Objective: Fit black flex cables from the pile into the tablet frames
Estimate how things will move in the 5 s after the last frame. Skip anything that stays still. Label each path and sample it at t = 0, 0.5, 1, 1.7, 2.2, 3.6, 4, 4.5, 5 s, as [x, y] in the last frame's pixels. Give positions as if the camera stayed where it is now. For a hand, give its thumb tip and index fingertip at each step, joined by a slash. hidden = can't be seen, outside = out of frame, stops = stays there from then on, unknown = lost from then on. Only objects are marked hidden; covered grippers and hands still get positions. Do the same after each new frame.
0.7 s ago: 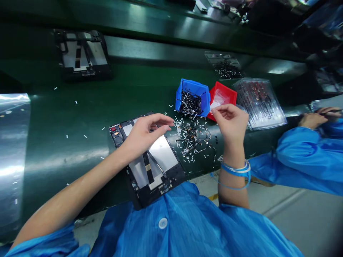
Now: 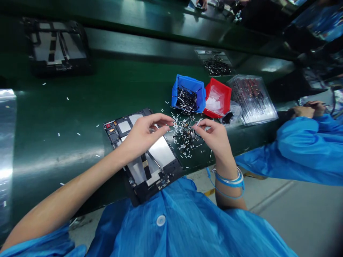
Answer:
black flex cable: [191, 128] [182, 132] [188, 130] [174, 140] [156, 140] [125, 155] [127, 154] stops
left hand: [170, 127]/[174, 123] [178, 127]/[178, 132] [186, 120]/[182, 124] [177, 141]/[175, 138] [162, 153]/[156, 153] [111, 182]/[124, 166] stops
right hand: [194, 126]/[195, 129] [183, 135]/[185, 136] [187, 126]/[181, 123] [177, 138]/[171, 138] [166, 144]/[158, 144] [123, 150]/[121, 147] [125, 150]/[121, 146] [126, 146]/[123, 146] [126, 142]/[127, 145]

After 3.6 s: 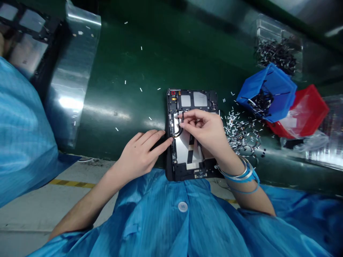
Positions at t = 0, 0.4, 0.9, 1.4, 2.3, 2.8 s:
black flex cable: [180, 129] [180, 129] [181, 129] [181, 126] [180, 124] [180, 120]
left hand: [157, 148]/[173, 140] [157, 148]/[174, 139] [158, 147]/[171, 140] [158, 146]/[171, 139] [177, 153]/[179, 135] [178, 152]/[180, 138]
right hand: [180, 124]/[177, 119] [180, 124]/[177, 118] [183, 121]/[179, 119] [185, 117]/[184, 120] [184, 118]/[183, 121] [188, 124]/[180, 123]

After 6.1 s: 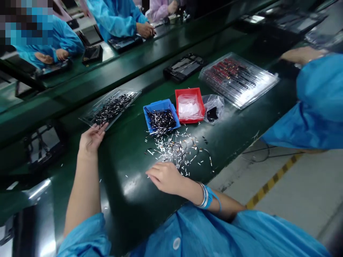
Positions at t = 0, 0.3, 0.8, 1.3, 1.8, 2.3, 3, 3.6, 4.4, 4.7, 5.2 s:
clear plastic tray of black flex cables: [111, 108] [104, 110] [144, 99] [163, 107] [161, 109] [164, 108] stops
black flex cable: hidden hidden hidden hidden hidden [175, 130] [147, 164] [161, 172] [158, 167] [153, 171] [155, 178]
left hand: [100, 129]/[97, 125] [95, 133]/[89, 127] [123, 128]/[121, 114] [141, 127]/[137, 119] [140, 129]/[133, 120] [142, 134]/[135, 121] [147, 167]/[150, 165] [157, 180]/[162, 187] [155, 171]/[160, 172] [154, 174]/[160, 179] [153, 182]/[158, 190]
right hand: [149, 174]/[149, 176] [149, 174]/[149, 176] [148, 176]/[149, 177] [148, 179]/[149, 180] [179, 122]/[180, 125] [177, 131]/[177, 133] [148, 162]/[145, 164] [161, 177]/[164, 179] [160, 161]/[160, 174] [155, 172]/[149, 173] [154, 177]/[152, 180]

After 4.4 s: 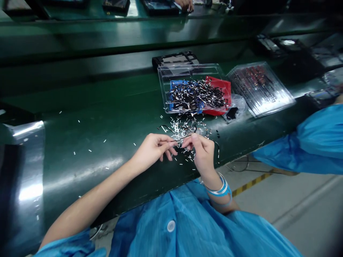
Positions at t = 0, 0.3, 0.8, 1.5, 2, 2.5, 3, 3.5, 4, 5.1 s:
black tablet frame with silver panels: [176, 63] [176, 63] [176, 63] [176, 63] [164, 63] [140, 84] [106, 115] [144, 155] stops
black flex cable: [181, 141] [179, 142] [180, 148] [177, 135] [184, 129] [185, 135] [185, 135] [143, 170] [117, 165] [118, 163]
left hand: [175, 144]/[178, 147] [178, 144]/[181, 152] [179, 151]/[177, 161] [175, 143]/[176, 152] [147, 76]/[138, 73] unknown
right hand: [189, 134]/[181, 147] [182, 143]/[177, 141] [179, 147]/[177, 150] [185, 135]/[178, 132] [186, 131]/[180, 131] [186, 133]/[181, 133] [185, 134]/[182, 135] [146, 161]/[149, 155] [116, 161]/[116, 155] [118, 155]/[125, 157]

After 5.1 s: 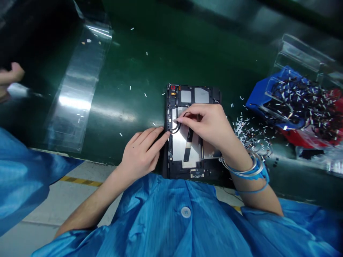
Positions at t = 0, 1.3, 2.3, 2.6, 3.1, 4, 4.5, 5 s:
black tablet frame with silver panels: [193, 132] [193, 132] [193, 132] [190, 132] [199, 48] outside stops
black flex cable: [177, 127] [178, 122] [180, 125] [177, 121] [205, 17] hidden hidden hidden
black flex cable: hidden hidden hidden hidden hidden [232, 130] [225, 127] [219, 124]
left hand: [156, 146]/[170, 134] [172, 153]/[177, 134] [163, 150]/[174, 124] [172, 168]/[170, 143] [177, 67]/[176, 48] [243, 137]/[239, 125] [247, 142]/[239, 126] [255, 203]/[266, 191]
right hand: [176, 118]/[181, 124] [176, 117]/[180, 120] [215, 128]/[208, 111] [215, 148]/[216, 136] [252, 148]/[240, 148] [250, 137]/[246, 140] [268, 156]/[261, 155] [280, 180]/[272, 181]

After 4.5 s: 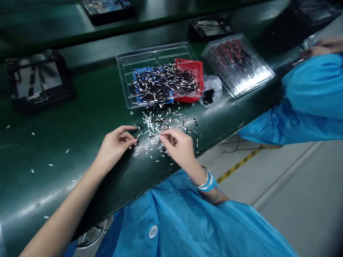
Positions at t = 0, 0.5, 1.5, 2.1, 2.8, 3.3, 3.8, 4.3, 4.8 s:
left hand: [141, 140]/[137, 129] [194, 169]/[196, 153] [189, 167]/[192, 154] [187, 166]/[191, 154] [186, 165]/[190, 153] [185, 164]/[190, 153] stops
right hand: [164, 135]/[163, 137] [199, 137]/[198, 141] [193, 135]/[193, 136] [191, 142]/[188, 142] [192, 144]/[187, 142] [195, 146]/[187, 141] [197, 143]/[187, 141] [196, 138]/[188, 139] [189, 139]/[187, 141]

